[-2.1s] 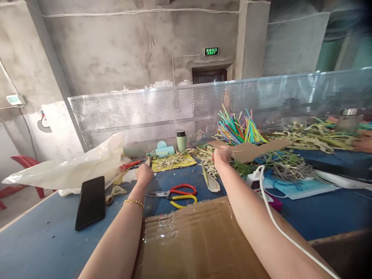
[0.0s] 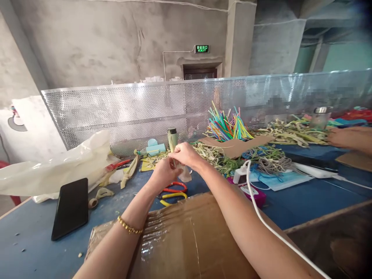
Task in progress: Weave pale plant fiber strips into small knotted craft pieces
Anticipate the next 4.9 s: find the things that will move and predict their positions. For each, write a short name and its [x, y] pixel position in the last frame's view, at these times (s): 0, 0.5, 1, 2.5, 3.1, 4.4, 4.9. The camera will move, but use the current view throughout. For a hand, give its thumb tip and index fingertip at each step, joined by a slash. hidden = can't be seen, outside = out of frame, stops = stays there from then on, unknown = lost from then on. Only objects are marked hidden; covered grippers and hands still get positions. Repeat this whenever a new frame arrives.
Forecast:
broad pale corn husk: [176, 157] [152, 147] [158, 147] [154, 144] [155, 142] [152, 141] [153, 144]
left hand: [181, 173]/[180, 169] [158, 150]/[159, 154] [159, 148]/[158, 157] [169, 158]/[167, 159] [167, 159]/[167, 161] [165, 160]/[163, 163] [165, 162]/[162, 164]
right hand: [169, 156]/[175, 160] [160, 155]/[169, 160] [162, 153]/[167, 158] [167, 155]/[169, 159] [168, 160]/[169, 161] stops

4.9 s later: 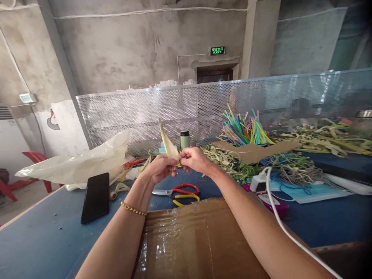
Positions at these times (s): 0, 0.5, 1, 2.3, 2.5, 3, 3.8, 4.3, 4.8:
broad pale corn husk: [169, 146] [169, 145] [168, 145] [162, 144] [172, 152] [180, 147] [177, 142] stops
left hand: [180, 164]/[177, 165] [181, 158]/[179, 163] [181, 156]/[176, 162] [169, 160]/[163, 169] [182, 159]/[178, 163] [187, 153]/[185, 169] [185, 156]/[179, 165] [185, 159]/[181, 166] [184, 161]/[180, 168]
right hand: [182, 164]/[181, 162] [177, 159]/[182, 162] [182, 158]/[182, 160] [205, 170]/[206, 168] [201, 170]/[204, 171] [181, 158]/[187, 167] [181, 157]/[186, 160] [182, 161]/[187, 164] [185, 164]/[186, 164]

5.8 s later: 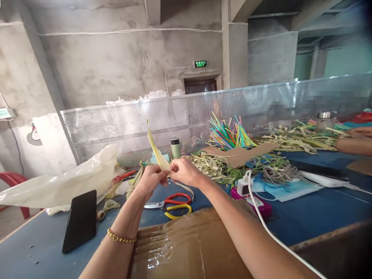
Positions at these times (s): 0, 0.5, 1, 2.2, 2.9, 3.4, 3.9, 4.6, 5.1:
broad pale corn husk: [159, 157] [153, 160] [157, 160] [165, 156] [166, 170] [155, 158] [166, 155] [169, 157] [170, 157]
left hand: [170, 172]/[168, 178] [169, 175]/[166, 178] [170, 175]/[165, 179] [169, 163]/[165, 174] [172, 167]/[167, 179] [156, 163]/[158, 168] [173, 163]/[171, 168] [171, 168]/[169, 173] [169, 172]/[168, 176]
right hand: [171, 174]/[172, 175] [171, 176]/[171, 176] [170, 175]/[169, 175] [169, 169]/[173, 174] [187, 161]/[183, 163] unknown

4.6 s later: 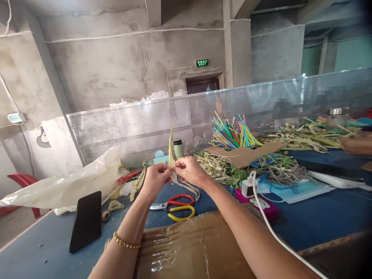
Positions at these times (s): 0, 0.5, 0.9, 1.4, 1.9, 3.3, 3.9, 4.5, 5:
broad pale corn husk: [171, 158] [172, 158] [168, 157] [169, 155] [169, 158] [166, 153] [137, 160] [167, 168] [166, 158]
left hand: [173, 170]/[172, 175] [172, 173]/[170, 178] [173, 169]/[171, 174] [171, 171]/[169, 175] [171, 171]/[169, 176] [173, 164]/[172, 170] [137, 153]/[139, 155] [169, 165]/[173, 167] [176, 164]/[179, 166]
right hand: [174, 170]/[176, 173] [176, 174]/[175, 175] [172, 170]/[174, 172] [172, 169]/[174, 172] [174, 172]/[174, 173] [171, 164]/[176, 174] [195, 170]/[196, 171] [173, 168]/[176, 175] [167, 170]/[172, 178]

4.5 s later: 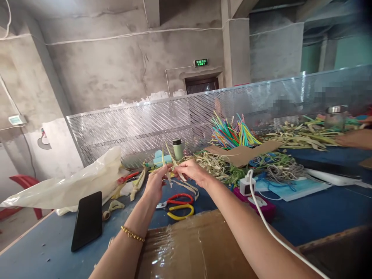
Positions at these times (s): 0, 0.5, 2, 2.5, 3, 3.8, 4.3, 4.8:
broad pale corn husk: [166, 168] [164, 159] [156, 166] [156, 161] [155, 156] [153, 164] [155, 165] [166, 166]
red and yellow scissors: [174, 205] [174, 205] [174, 205] [169, 201] [185, 159] [176, 177] [177, 177] [181, 179]
left hand: [168, 165]/[172, 167] [174, 164]/[177, 166] [158, 167]/[160, 172] unknown
right hand: [171, 168]/[175, 175] [165, 170]/[171, 178] [172, 196]/[170, 194] [171, 204]/[166, 200] [179, 164]/[179, 159] [167, 181]/[171, 176] [169, 181]/[173, 176] [175, 179]/[181, 178]

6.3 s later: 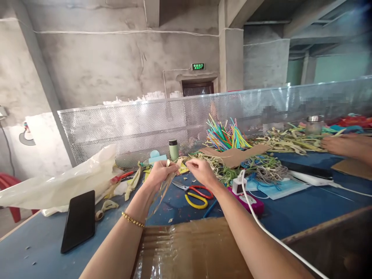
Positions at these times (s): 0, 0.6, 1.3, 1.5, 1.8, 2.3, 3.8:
broad pale corn husk: [168, 164] [172, 166] [173, 166] [173, 166] [173, 166] [172, 165] [159, 165]
red and yellow scissors: [193, 194] [193, 194] [193, 194] [193, 194] [193, 194] [193, 194] [182, 175]
thin pale husk strip: [163, 191] [169, 192] [170, 193] [168, 194] [166, 194] [160, 195] [154, 194]
thin pale husk strip: [166, 190] [172, 189] [172, 190] [170, 192] [169, 192] [161, 193] [154, 192]
left hand: [181, 167]/[177, 173] [186, 168]/[184, 176] [187, 168]/[184, 177] [187, 169]/[184, 178] [187, 171]/[183, 177] [183, 168]/[178, 177] [170, 164]/[167, 168]

